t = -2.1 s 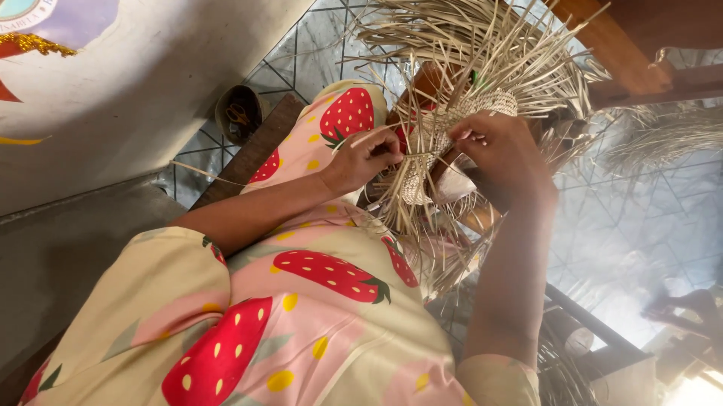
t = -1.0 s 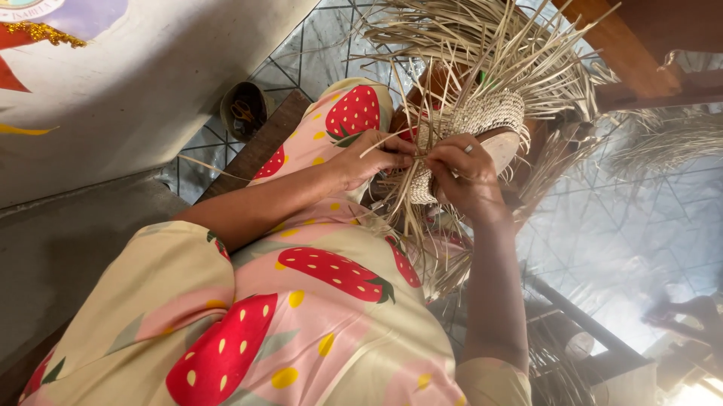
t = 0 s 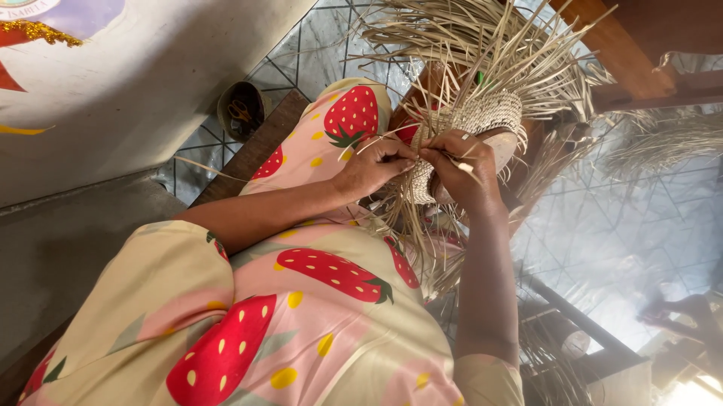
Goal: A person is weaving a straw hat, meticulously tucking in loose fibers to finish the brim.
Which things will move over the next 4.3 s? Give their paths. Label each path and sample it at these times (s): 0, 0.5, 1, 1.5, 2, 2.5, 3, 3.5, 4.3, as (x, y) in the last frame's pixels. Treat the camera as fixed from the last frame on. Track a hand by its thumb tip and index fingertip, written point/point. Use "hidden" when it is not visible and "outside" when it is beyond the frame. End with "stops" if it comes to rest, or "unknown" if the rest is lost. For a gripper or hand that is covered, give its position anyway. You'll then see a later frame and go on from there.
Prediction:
left hand: (412, 164)/(417, 159) (411, 162)/(416, 159) (413, 166)/(416, 159) (412, 166)/(413, 159) (398, 153)/(407, 154) (422, 164)/(421, 166) (425, 167)/(423, 161) (413, 167)/(413, 164) (423, 161)/(422, 159)
right hand: (421, 152)/(427, 152) (419, 152)/(425, 149) (424, 166)/(426, 159) (420, 155)/(417, 153) (419, 156)/(421, 153) (428, 179)/(420, 184) (431, 147)/(430, 153) (431, 164)/(438, 149) (432, 166)/(431, 164)

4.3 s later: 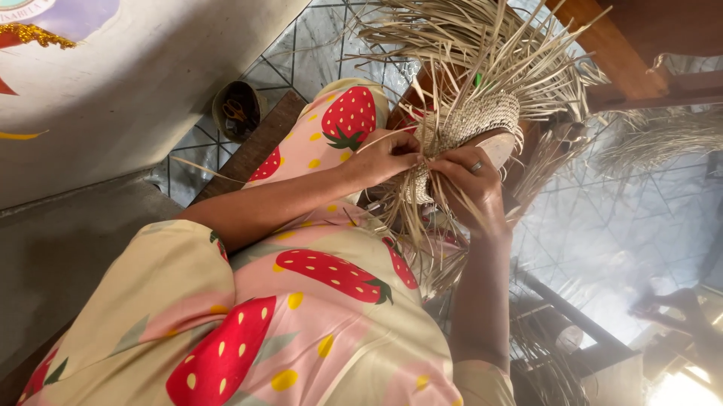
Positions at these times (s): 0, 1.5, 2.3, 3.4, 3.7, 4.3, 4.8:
left hand: (422, 162)/(421, 160) (430, 161)/(426, 160) (430, 158)/(416, 161) (436, 159)/(437, 149) (440, 155)/(440, 152) (426, 158)/(430, 157) (431, 159)/(427, 157)
right hand: (431, 167)/(430, 166) (433, 152)/(444, 147) (435, 156)/(444, 152) (443, 151)/(444, 152) (454, 143)/(455, 142) (423, 160)/(433, 148) (435, 153)/(435, 156)

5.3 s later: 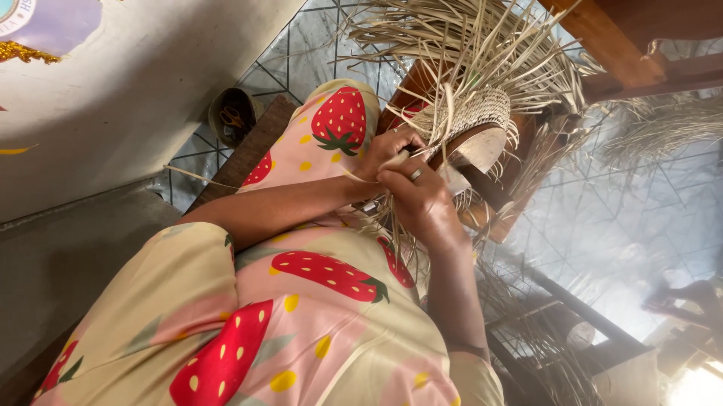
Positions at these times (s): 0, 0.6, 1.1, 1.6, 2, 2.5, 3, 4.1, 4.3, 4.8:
left hand: (426, 160)/(425, 153) (403, 159)/(400, 154) (401, 147)/(406, 146) (405, 155)/(399, 157) (406, 158)/(405, 159) (403, 157)/(403, 158) (406, 163)/(405, 164) (405, 162)/(405, 168) (407, 162)/(407, 168) (403, 164)/(407, 160)
right hand: (386, 176)/(376, 180) (362, 179)/(354, 184) (440, 159)/(435, 154) (418, 148)/(422, 144) (411, 148)/(414, 145) (407, 140)/(411, 140) (408, 123)/(411, 122) (418, 163)/(415, 165) (414, 168)/(410, 170) (459, 158)/(461, 150)

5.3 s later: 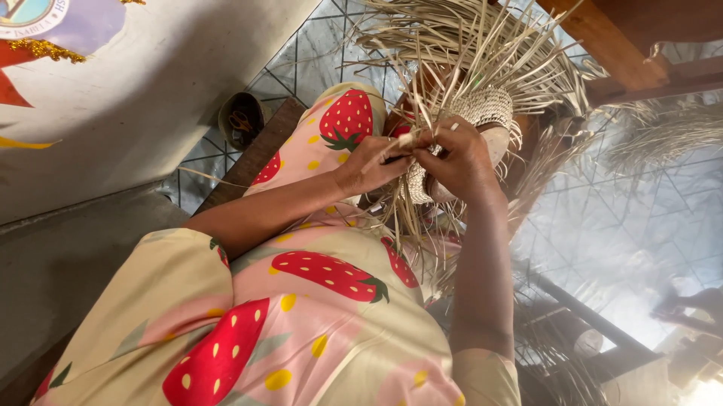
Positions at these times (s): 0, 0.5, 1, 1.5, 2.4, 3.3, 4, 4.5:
left hand: (412, 159)/(421, 156) (403, 156)/(412, 154) (416, 156)/(410, 163) (414, 159)/(411, 154) (423, 148)/(424, 152) (427, 149)/(414, 158) stops
right hand: (417, 151)/(417, 145) (416, 153)/(419, 156) (422, 153)/(418, 153) (418, 161)/(421, 154) (422, 149)/(433, 146) (430, 157)/(433, 154) (431, 144)/(437, 137) (434, 185)/(437, 184)

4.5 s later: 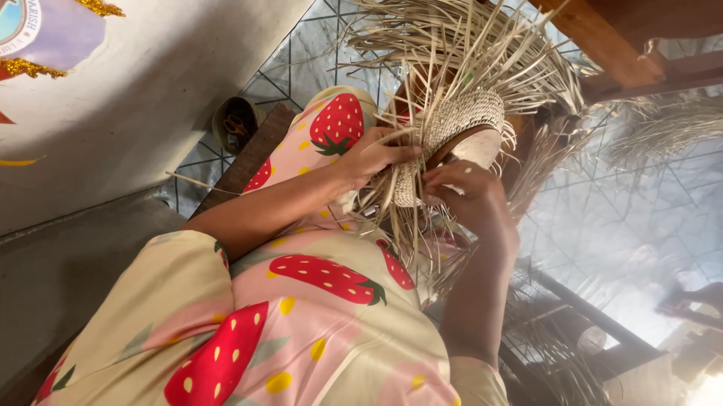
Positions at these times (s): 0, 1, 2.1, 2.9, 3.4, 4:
left hand: (420, 157)/(412, 154) (423, 158)/(429, 152) (407, 150)/(401, 155) (394, 152)/(394, 150) (401, 162)/(405, 158) (404, 166)/(402, 162)
right hand: (427, 189)/(430, 188) (439, 151)/(443, 146) (368, 174)/(362, 175) (474, 154)/(473, 139) (406, 159)/(404, 148) (403, 128)/(406, 128)

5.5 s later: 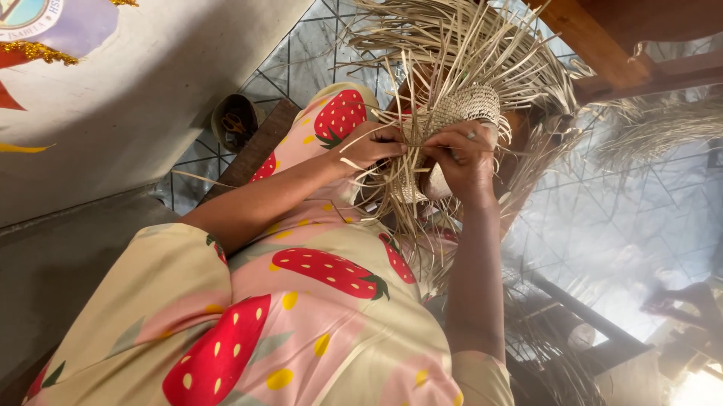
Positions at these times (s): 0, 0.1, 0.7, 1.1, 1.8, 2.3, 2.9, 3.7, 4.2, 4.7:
left hand: (408, 148)/(406, 149) (409, 148)/(406, 148) (405, 157)/(406, 158) (406, 155)/(408, 157) (396, 151)/(407, 140) (415, 151)/(406, 152) (410, 152)/(412, 146) (414, 149)/(415, 148) (424, 147)/(419, 146) (424, 136)/(419, 146)
right hand: (423, 145)/(428, 144) (426, 147)/(432, 145) (412, 154)/(414, 149) (413, 167)/(411, 163) (401, 183)/(400, 179) (418, 174)/(412, 166) (417, 144)/(416, 139) (423, 138)/(425, 137) (428, 134)/(427, 138) (422, 148)/(427, 145)

